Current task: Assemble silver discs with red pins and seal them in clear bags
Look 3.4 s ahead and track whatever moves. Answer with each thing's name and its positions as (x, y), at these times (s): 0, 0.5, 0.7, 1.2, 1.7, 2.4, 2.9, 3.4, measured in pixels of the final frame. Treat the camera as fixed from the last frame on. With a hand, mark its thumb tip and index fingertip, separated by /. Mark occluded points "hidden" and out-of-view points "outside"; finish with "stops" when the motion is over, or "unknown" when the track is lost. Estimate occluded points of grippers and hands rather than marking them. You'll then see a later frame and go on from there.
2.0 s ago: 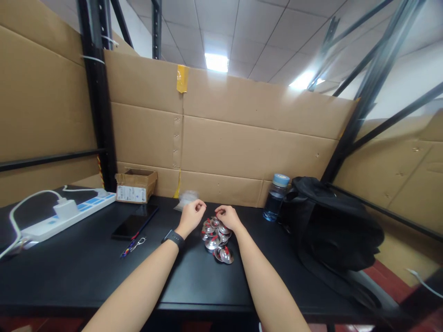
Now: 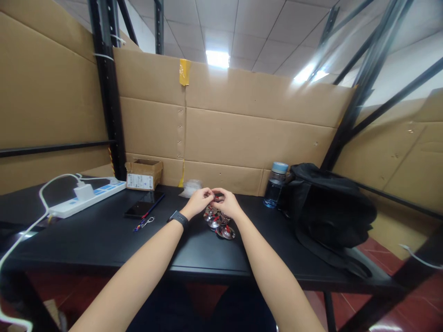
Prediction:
silver disc: (218, 198) (230, 197) (242, 213) (239, 219) stops
silver disc: (226, 213) (226, 213) (226, 213) (225, 215) (217, 201) (224, 197) (237, 213) (236, 215)
red pin: hidden hidden hidden (229, 211) (215, 197) (211, 195) (197, 202) (198, 205)
left hand: (212, 197)/(213, 199) (199, 202)/(197, 204) (195, 204)/(193, 205) (209, 202)/(211, 202) (215, 199)/(216, 198) (207, 193)/(207, 196) (194, 199)/(193, 201) (195, 205)/(193, 206)
right hand: (212, 205)/(210, 193) (225, 202)/(229, 199) (235, 210)/(238, 206) (229, 214)/(229, 213) (216, 198)/(219, 199) (221, 197)/(224, 193) (237, 219)/(234, 210) (236, 224)/(233, 214)

